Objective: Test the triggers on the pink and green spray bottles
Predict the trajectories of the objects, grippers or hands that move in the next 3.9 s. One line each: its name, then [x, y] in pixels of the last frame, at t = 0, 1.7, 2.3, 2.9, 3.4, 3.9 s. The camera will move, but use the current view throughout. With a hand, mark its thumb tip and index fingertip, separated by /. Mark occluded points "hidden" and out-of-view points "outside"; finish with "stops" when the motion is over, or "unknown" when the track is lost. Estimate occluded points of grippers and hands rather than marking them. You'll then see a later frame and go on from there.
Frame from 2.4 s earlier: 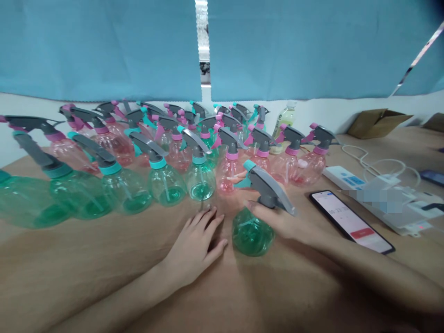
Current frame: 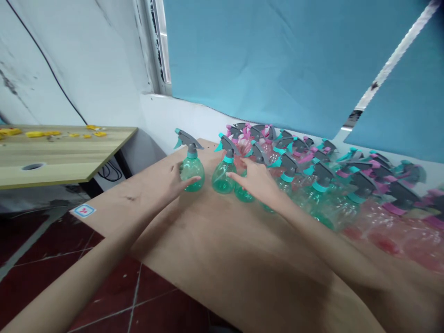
green spray bottle with grey and teal trigger head: [225, 173] [249, 212] [420, 298] outside outside outside
right hand: [230, 174]/[238, 162] [254, 231]/[255, 205] outside/[416, 254] outside outside outside

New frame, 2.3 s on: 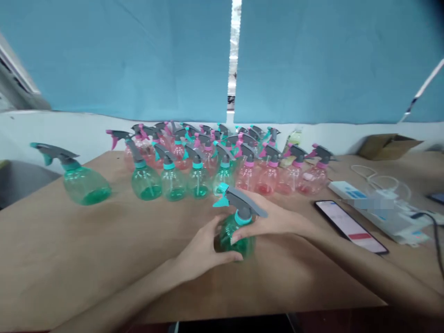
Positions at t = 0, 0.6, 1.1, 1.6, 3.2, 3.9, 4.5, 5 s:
green spray bottle with grey and teal trigger head: [237, 231] [267, 224] [262, 212] [260, 208] hidden [259, 209] stops
left hand: [242, 258]/[235, 214] [264, 252]/[259, 210] [236, 239]/[240, 211] [236, 240]/[240, 211] [237, 234]/[239, 213] stops
right hand: [235, 243]/[223, 203] [261, 208]/[253, 193] [262, 200]/[259, 193] [258, 195]/[252, 187] unknown

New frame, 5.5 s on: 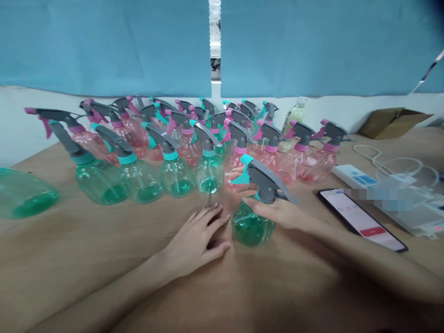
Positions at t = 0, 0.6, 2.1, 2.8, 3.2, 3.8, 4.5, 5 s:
right hand: [246, 201]/[233, 171] [245, 201]/[233, 171] [246, 202]/[241, 203] [251, 201]/[243, 197] [249, 200]/[237, 188] [245, 201]/[231, 170] [239, 200]/[236, 199] [242, 201]/[233, 188]

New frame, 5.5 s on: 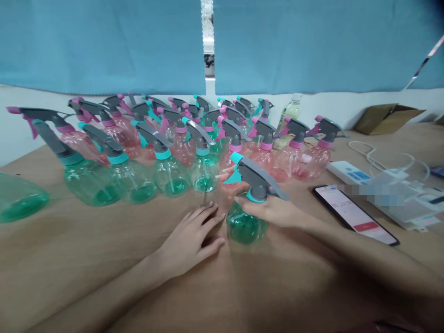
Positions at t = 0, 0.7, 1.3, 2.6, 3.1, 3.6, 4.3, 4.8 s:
green spray bottle with grey and teal trigger head: [248, 215] [246, 214] [243, 213] [246, 214] [244, 215] [247, 218] [219, 234] hidden
left hand: [223, 241]/[225, 216] [222, 240]/[225, 215] [223, 241]/[226, 215] [223, 241]/[226, 216] [224, 240]/[226, 214] [224, 241]/[226, 215] [219, 261]/[213, 215] [89, 276]/[52, 242]

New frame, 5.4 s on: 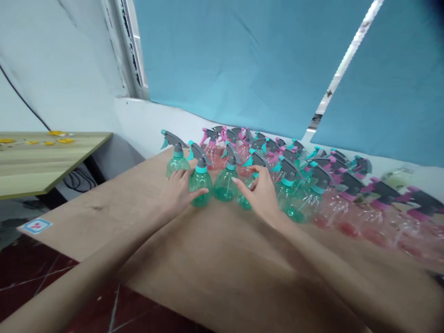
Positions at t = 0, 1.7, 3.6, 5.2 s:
green spray bottle with grey and teal trigger head: [201, 183] [203, 169] stops
green spray bottle with grey and teal trigger head: [227, 181] [278, 229] [389, 257] [379, 255]
left hand: [206, 188]/[196, 170] [285, 257]/[274, 211] [333, 260]/[323, 236] [334, 261]/[325, 237]
right hand: [237, 181]/[248, 169] [297, 253]/[289, 217] [396, 240]/[385, 222] [372, 233]/[365, 217]

